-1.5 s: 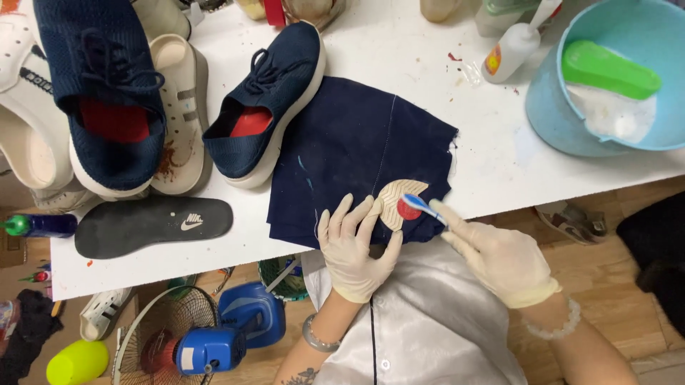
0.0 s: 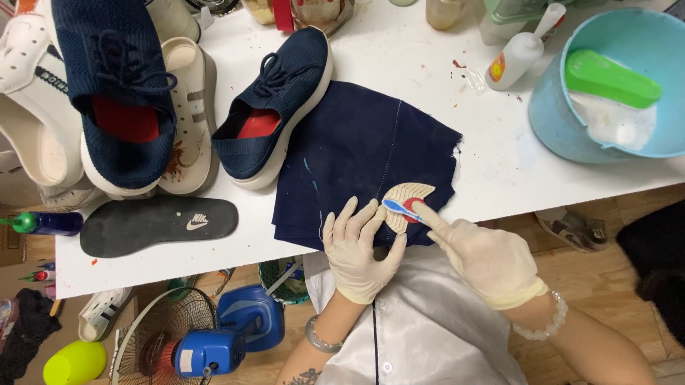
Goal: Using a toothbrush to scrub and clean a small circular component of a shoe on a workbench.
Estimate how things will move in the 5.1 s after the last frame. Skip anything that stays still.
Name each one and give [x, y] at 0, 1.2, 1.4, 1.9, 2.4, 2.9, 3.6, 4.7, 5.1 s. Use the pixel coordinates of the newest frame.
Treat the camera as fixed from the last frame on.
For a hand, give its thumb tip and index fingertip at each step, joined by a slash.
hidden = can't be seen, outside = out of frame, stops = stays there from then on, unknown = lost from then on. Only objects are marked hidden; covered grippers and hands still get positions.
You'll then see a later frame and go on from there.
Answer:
blue and white toothbrush: [414, 216] [432, 216] [437, 200] [433, 199] [433, 192] [430, 190] [419, 207] [428, 199] [423, 214]
right hand: [435, 232]/[423, 209] [451, 238]/[437, 202] [451, 233]/[436, 196] [445, 232]/[429, 202] [446, 223]/[428, 191] [439, 220]/[422, 187] [437, 227]/[423, 195] [439, 227]/[432, 193] [436, 240]/[425, 205]

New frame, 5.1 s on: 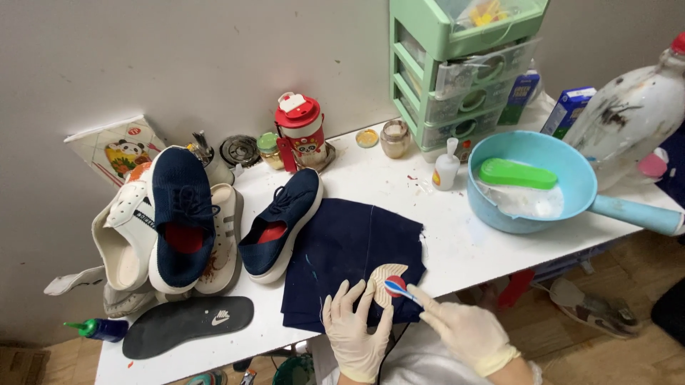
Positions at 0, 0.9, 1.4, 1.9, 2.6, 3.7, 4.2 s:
blue and white toothbrush: [409, 295] [410, 286] [407, 296] [407, 295] [410, 274] [408, 282] [411, 291]
right hand: [424, 318]/[409, 287] [424, 302]/[413, 272] [422, 313]/[409, 281] [424, 310]/[410, 281] [423, 299]/[413, 268] [416, 305]/[408, 275] [436, 312]/[414, 283]

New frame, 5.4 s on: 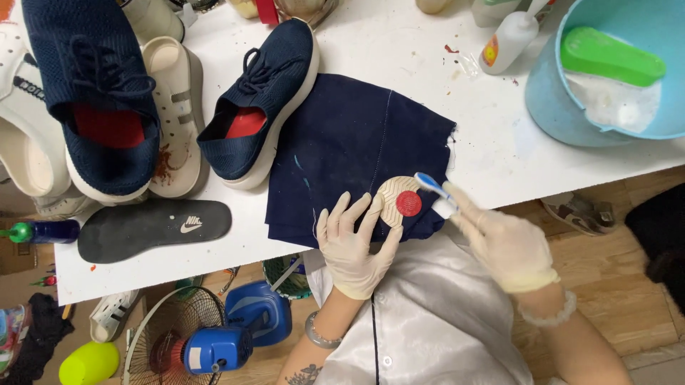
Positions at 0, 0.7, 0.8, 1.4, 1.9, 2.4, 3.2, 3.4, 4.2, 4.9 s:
blue and white toothbrush: [443, 194] [441, 199] [444, 204] [485, 221] [461, 197] [455, 204] [452, 204] [460, 209] [441, 219] [442, 215]
left hand: [400, 227]/[381, 199] [408, 230]/[381, 199] [418, 229]/[384, 190] [408, 213]/[406, 181] [391, 213]/[416, 200] [386, 213]/[414, 203] [388, 214]/[412, 206] [387, 215]/[411, 208] [392, 214]/[412, 205] [393, 214]/[412, 206]
right hand: [455, 221]/[448, 190] [456, 223]/[442, 195] [462, 225]/[446, 213] [486, 232]/[466, 211] [492, 196]/[463, 187] [491, 194]/[459, 191] [473, 211]/[460, 200] [474, 222]/[466, 209] [454, 232]/[452, 217] [455, 236]/[452, 215]

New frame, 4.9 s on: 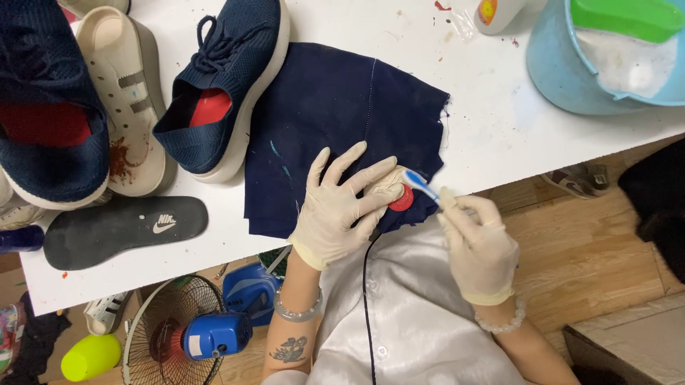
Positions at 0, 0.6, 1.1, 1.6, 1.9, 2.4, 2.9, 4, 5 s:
blue and white toothbrush: [433, 196] [434, 200] [434, 198] [442, 188] [436, 188] [437, 184] [419, 201] [411, 198] [424, 185]
left hand: [380, 201]/[400, 192] [382, 201]/[398, 194] [383, 201]/[397, 195] [386, 208]/[398, 196] [386, 207]/[398, 197] [386, 208]/[395, 189] [384, 212]/[380, 174] [382, 210]/[380, 174] [384, 223]/[377, 164]
right hand: [447, 217]/[444, 195] [449, 221]/[445, 199] [447, 220]/[444, 200] [444, 213]/[447, 203] [439, 214]/[441, 204] [442, 209]/[442, 203] [440, 219]/[428, 201] [437, 212]/[412, 194] [447, 222]/[432, 198]

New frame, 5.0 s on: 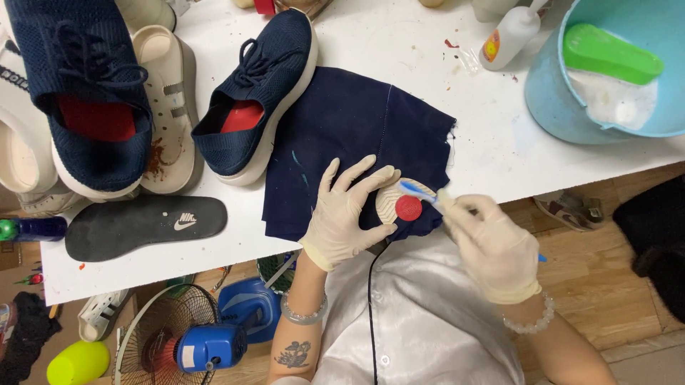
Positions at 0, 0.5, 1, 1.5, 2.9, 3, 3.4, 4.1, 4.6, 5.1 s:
blue and white toothbrush: [432, 199] [442, 193] [442, 194] [440, 195] [449, 195] [448, 196] [450, 201] [409, 231] [403, 225] [422, 208]
left hand: [394, 232]/[391, 175] [395, 233]/[393, 177] [397, 233]/[393, 180] [397, 232]/[393, 179] [396, 232]/[393, 179] [396, 233]/[392, 179] [397, 232]/[392, 179] [398, 219]/[392, 175] stops
right hand: [453, 234]/[440, 211] [456, 227]/[449, 210] [456, 228]/[447, 209] [456, 232]/[444, 209] [461, 221]/[457, 206] [460, 223]/[456, 208] [461, 226]/[458, 212] [437, 239]/[422, 220] [432, 237]/[414, 213] [440, 233]/[429, 210]

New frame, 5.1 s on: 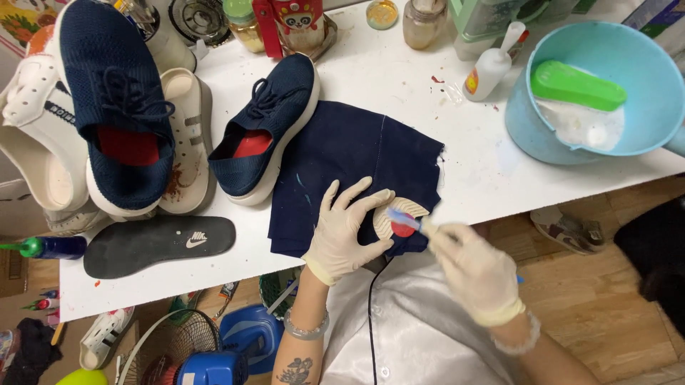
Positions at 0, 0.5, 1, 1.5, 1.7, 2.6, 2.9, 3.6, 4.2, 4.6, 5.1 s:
blue and white toothbrush: [417, 226] [434, 225] [431, 233] [428, 245] [433, 224] [443, 216] [435, 226] [420, 217] [423, 212] [402, 241] [407, 240]
right hand: [436, 249]/[424, 227] [452, 252]/[443, 227] [448, 253]/[440, 234] [453, 262]/[439, 240] [450, 243]/[442, 223] [452, 240]/[448, 222] [449, 248]/[443, 223] [434, 237]/[428, 215] [436, 236]/[427, 212] [432, 251]/[414, 229] [434, 251]/[418, 229]

